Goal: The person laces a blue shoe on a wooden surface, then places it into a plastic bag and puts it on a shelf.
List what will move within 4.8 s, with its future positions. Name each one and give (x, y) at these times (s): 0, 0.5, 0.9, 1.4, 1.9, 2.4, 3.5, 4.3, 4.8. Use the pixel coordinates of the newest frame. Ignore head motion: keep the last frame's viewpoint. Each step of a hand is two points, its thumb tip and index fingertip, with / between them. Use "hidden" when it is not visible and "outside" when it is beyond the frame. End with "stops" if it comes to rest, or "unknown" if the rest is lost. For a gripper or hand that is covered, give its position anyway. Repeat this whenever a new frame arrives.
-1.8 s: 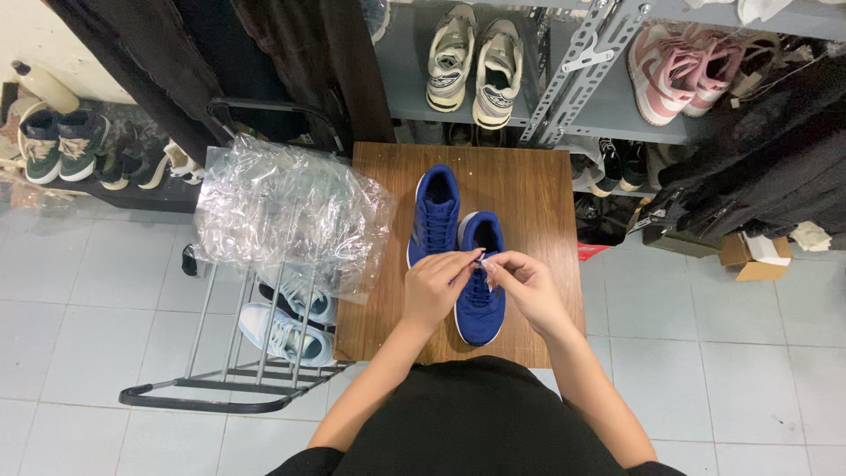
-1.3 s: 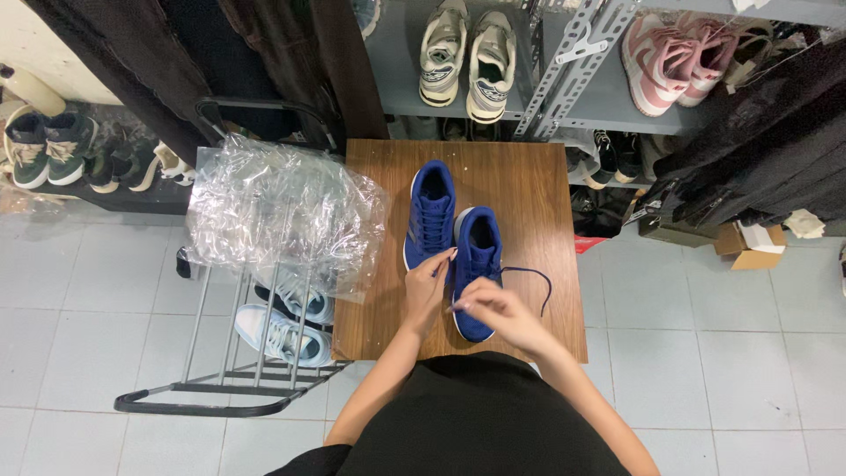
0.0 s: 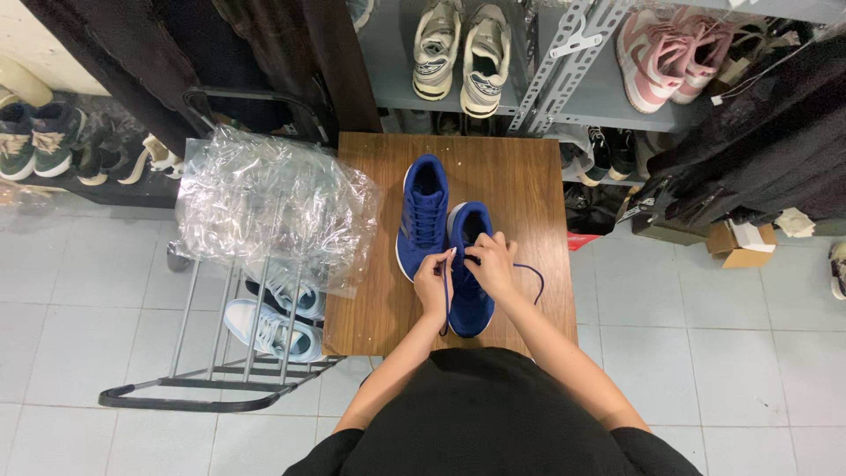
blue shoelace: (457, 272) (455, 270) (464, 265) (492, 255) (512, 271) (516, 277) (524, 287) (514, 254) (519, 261)
left hand: (450, 253)/(447, 254) (445, 254)/(446, 252) (449, 262)/(465, 242) (449, 254)/(456, 246) (472, 248)/(477, 235) (480, 249)/(480, 244) (498, 279)/(493, 273) (473, 259)/(476, 240) (513, 270)/(513, 268)
right hand: (466, 261)/(467, 252) (462, 260)/(462, 253) (466, 260)/(469, 258) (580, 227)/(580, 231) (651, 284)/(646, 288) (640, 300)/(639, 305) (637, 301)/(635, 305) (679, 238)/(686, 230) (618, 250)/(637, 214)

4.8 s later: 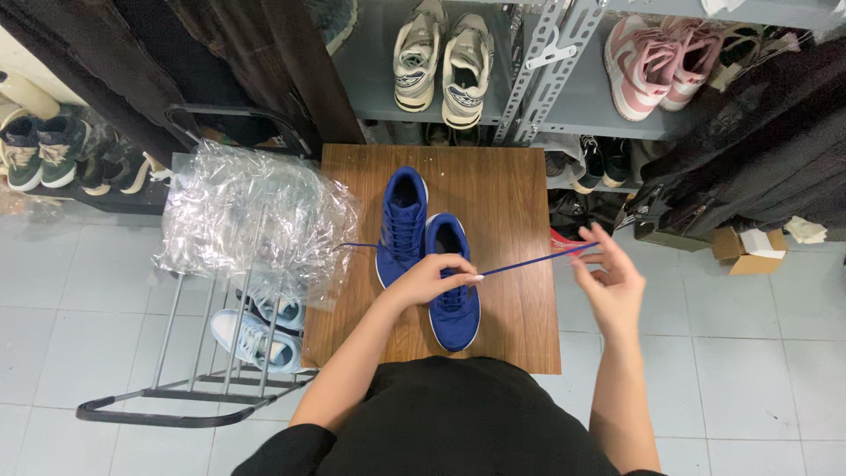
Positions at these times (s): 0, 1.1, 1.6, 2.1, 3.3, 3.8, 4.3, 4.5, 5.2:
blue shoelace: (480, 274) (471, 278) (473, 276) (473, 275) (469, 273) (465, 264) (440, 263) (437, 269) (442, 273)
left hand: (473, 283)/(475, 281) (461, 267)/(463, 258) (466, 263)/(468, 253) (466, 262)/(468, 252) (467, 261)/(468, 253) (465, 259)/(461, 257) (384, 239)/(375, 243) (402, 264)/(394, 266) (416, 258)/(417, 247)
right hand: (579, 264)/(597, 228) (483, 256)/(487, 256) (482, 253)/(489, 247) (481, 255)/(488, 248) (478, 252)/(483, 237) (473, 252)/(467, 251) (478, 261)/(468, 249) (470, 269)/(463, 251) (485, 312)/(472, 308)

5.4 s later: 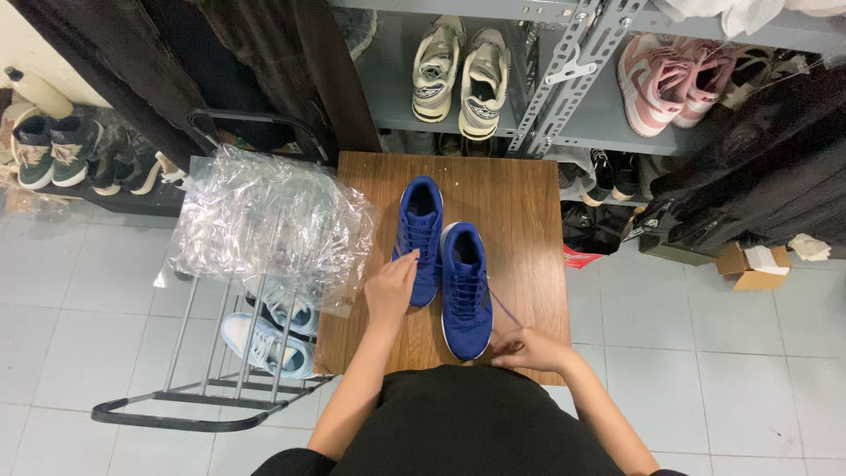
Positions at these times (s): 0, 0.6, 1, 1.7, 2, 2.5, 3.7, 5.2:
blue shoelace: (468, 288) (440, 281) (450, 295) (443, 294) (448, 288) (450, 286) (442, 286) (441, 285)
left hand: (414, 263)/(414, 253) (374, 269)/(370, 251) (430, 281)/(433, 270) (437, 265)/(433, 262) (439, 268)/(434, 270) (440, 272)/(437, 273) (438, 261)/(437, 260) (439, 259)/(435, 256)
right hand: (498, 358)/(497, 351) (457, 293)/(461, 289) (450, 345)/(445, 335) (431, 336)/(428, 321) (460, 271)/(458, 263) (455, 276)/(453, 271) (449, 272)/(451, 268) (448, 272)/(448, 269)

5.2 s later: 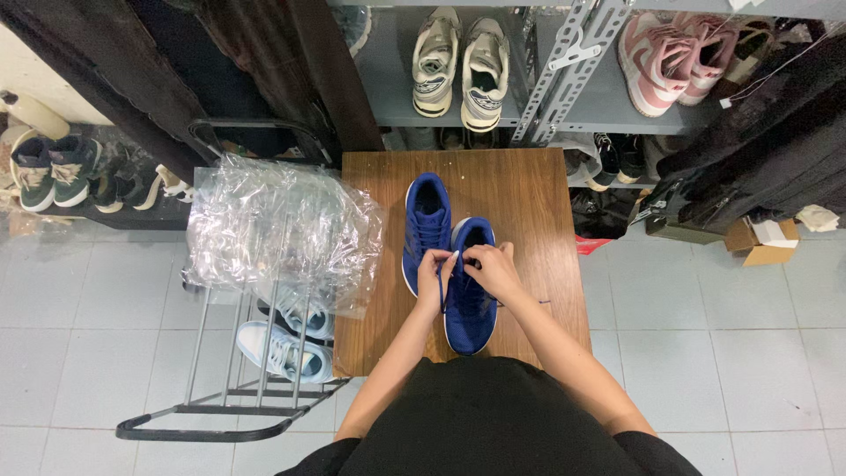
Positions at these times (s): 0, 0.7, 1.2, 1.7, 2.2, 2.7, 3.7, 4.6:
blue shoelace: (459, 282) (470, 275) (483, 254) (473, 271) (469, 279) (466, 278) (468, 277) (471, 274)
left hand: (455, 256)/(451, 253) (451, 263)/(458, 253) (462, 271)/(462, 256) (466, 257)/(458, 255) (451, 269)/(452, 255) (454, 273)/(453, 263) (452, 273)/(460, 254) (471, 265)/(463, 254)
right hand: (465, 268)/(466, 265) (488, 249)/(492, 252) (549, 195)/(549, 201) (484, 239)/(489, 240) (472, 274)/(474, 263) (466, 275)/(470, 270) (474, 268)/(472, 261) (475, 241)/(475, 238)

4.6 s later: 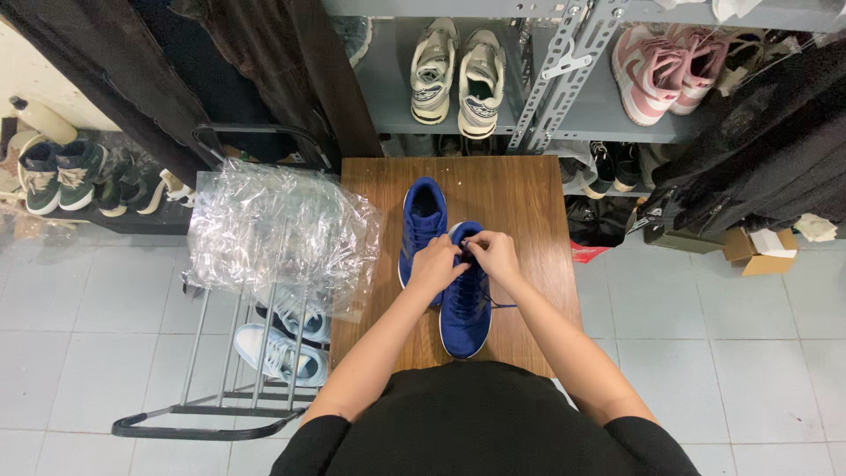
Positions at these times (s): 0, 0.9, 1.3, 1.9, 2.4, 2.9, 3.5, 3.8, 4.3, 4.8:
blue shoelace: (465, 275) (475, 280) (479, 287) (477, 272) (466, 280) (462, 289) (460, 292) (455, 287) stops
left hand: (465, 266)/(457, 255) (458, 248)/(454, 252) (468, 264)/(468, 260) (475, 276)/(474, 266) (467, 283)/(470, 272) (471, 287)/(467, 276) (469, 286)/(467, 264) (466, 286)/(462, 256) (467, 283)/(464, 247) (470, 277)/(464, 260)
right hand: (470, 243)/(470, 240) (475, 278)/(476, 257) (474, 291)/(493, 278) (487, 232)/(473, 238) (466, 257)/(469, 256) (478, 267)/(477, 265) (474, 262)/(467, 262) (479, 283)/(480, 271) (482, 278)/(485, 270) (481, 271)/(481, 263)

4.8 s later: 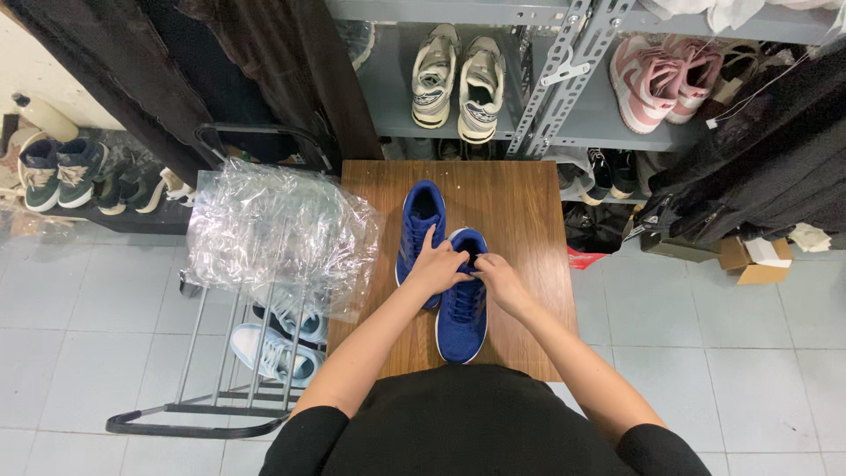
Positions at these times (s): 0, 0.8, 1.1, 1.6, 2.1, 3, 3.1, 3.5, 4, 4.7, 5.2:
blue sneaker: (461, 296) (463, 296) (471, 290) (466, 266) (460, 264) (467, 263) (465, 258) (473, 298) (464, 338) (454, 350) (454, 350)
blue sneaker: (419, 238) (419, 238) (419, 238) (421, 240) (414, 250) (414, 250) (417, 247) (464, 243) (470, 285) (462, 289) (462, 289)
clear plastic bag: (284, 238) (284, 238) (284, 238) (284, 238) (284, 238) (268, 243) (269, 242) (335, 190) (421, 209) (441, 222) (423, 226)
left hand: (467, 280)/(461, 262) (465, 270)/(461, 260) (462, 261)/(462, 259) (444, 298)/(397, 253) (389, 293)/(363, 268) (297, 276)/(294, 268) (305, 272)/(296, 262) (355, 215)/(368, 181) (451, 233)/(491, 217) (452, 297)/(469, 283) (382, 290)/(376, 288)
right hand: (478, 274)/(478, 266) (473, 265)/(476, 253) (460, 330)/(500, 282) (461, 284)/(489, 260) (447, 316)/(485, 271) (446, 210)/(428, 205) (443, 218)/(433, 216) (509, 266)/(498, 248) (495, 322)/(496, 300) (448, 224)/(477, 177) (487, 207)/(460, 205)

